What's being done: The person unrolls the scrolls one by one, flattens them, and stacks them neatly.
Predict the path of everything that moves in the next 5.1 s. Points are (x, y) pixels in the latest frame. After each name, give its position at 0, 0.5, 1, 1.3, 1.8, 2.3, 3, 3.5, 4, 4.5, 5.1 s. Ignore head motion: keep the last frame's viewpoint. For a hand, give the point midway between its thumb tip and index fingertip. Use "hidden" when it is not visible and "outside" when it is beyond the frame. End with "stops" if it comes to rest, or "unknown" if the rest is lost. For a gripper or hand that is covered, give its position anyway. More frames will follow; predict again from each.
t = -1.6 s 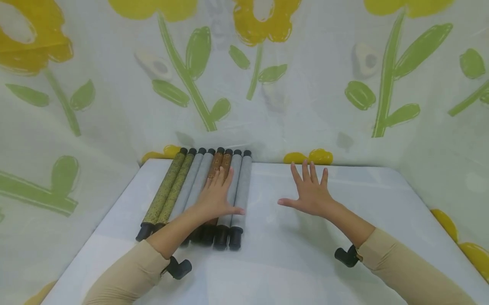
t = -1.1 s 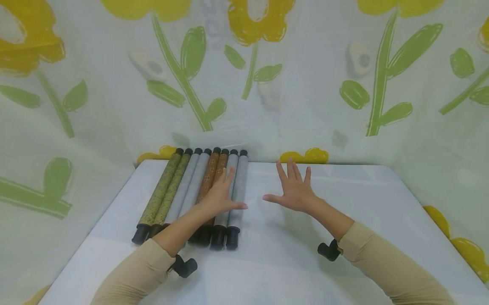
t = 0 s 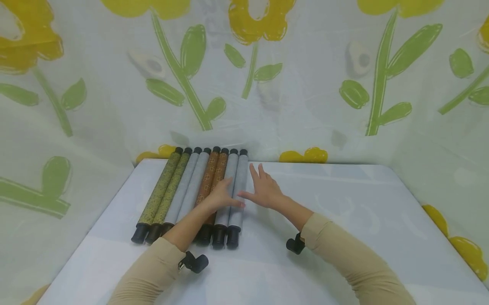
gray scroll with black end caps: (234, 194) (234, 194) (236, 194) (237, 194) (239, 196) (245, 197) (254, 199) (264, 199) (276, 196) (292, 194) (306, 195)
left hand: (236, 191) (237, 194) (238, 195) (239, 195) (241, 196) (247, 197) (257, 198) (266, 198) (279, 196) (295, 194) (309, 196)
right hand: (243, 179) (237, 183) (235, 187) (237, 187) (241, 189) (242, 190) (251, 191) (261, 191) (274, 189) (290, 187) (304, 188)

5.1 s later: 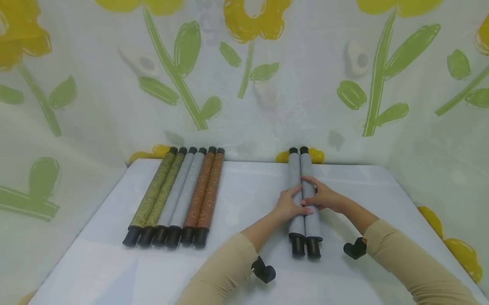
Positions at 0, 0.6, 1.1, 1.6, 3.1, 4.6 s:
left hand: (306, 197) (310, 198) (307, 198) (308, 199) (305, 205) (297, 203)
right hand: (301, 190) (305, 189) (305, 188) (306, 188) (313, 197) (328, 199)

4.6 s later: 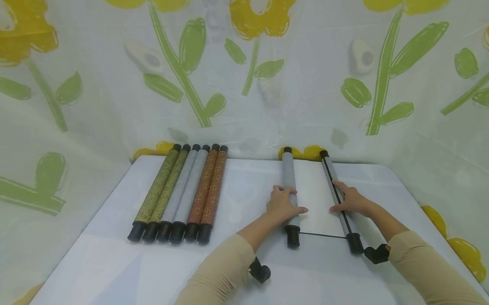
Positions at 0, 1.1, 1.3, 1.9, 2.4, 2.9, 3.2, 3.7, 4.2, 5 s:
gray scroll with black end caps: (314, 196) (314, 197) (314, 197) (318, 197) (322, 197) (327, 198) (333, 199) (340, 199) (347, 200) (344, 199)
left hand: (300, 201) (292, 200) (291, 200) (293, 200) (297, 200) (302, 201) (308, 201) (316, 202) (322, 201) (314, 201)
right hand: (331, 197) (342, 203) (342, 203) (347, 202) (352, 203) (358, 203) (363, 204) (373, 204) (382, 205) (382, 205)

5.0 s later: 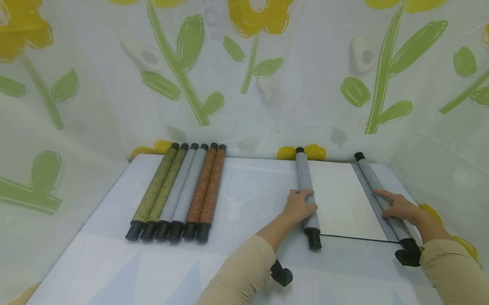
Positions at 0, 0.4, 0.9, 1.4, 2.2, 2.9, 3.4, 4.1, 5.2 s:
gray scroll with black end caps: (343, 198) (342, 198) (340, 198) (338, 198) (339, 197) (337, 197) (335, 197) (332, 196) (330, 196)
left hand: (313, 200) (315, 201) (309, 200) (307, 200) (305, 199) (303, 198) (296, 196) (291, 197) (284, 195)

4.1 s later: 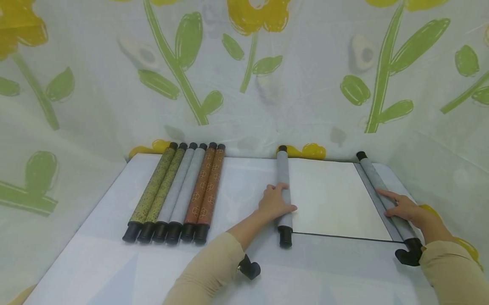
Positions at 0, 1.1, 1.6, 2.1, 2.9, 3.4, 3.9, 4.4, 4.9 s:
gray scroll with black end caps: (332, 197) (330, 196) (328, 196) (327, 196) (324, 195) (322, 196) (320, 195) (318, 195) (315, 195)
left hand: (291, 197) (284, 195) (285, 196) (277, 195) (272, 192) (269, 193) (260, 191) (260, 189) (255, 187)

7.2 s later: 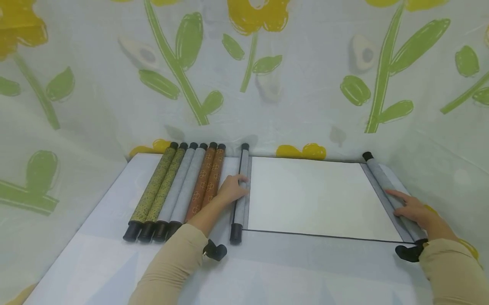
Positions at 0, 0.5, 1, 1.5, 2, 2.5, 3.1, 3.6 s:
left hand: (246, 186) (245, 187) (244, 184) (237, 178) (225, 173) (214, 172) (206, 177) (207, 178)
right hand: (393, 203) (394, 204) (393, 201) (393, 194) (382, 185) (362, 181) (334, 179) (307, 174)

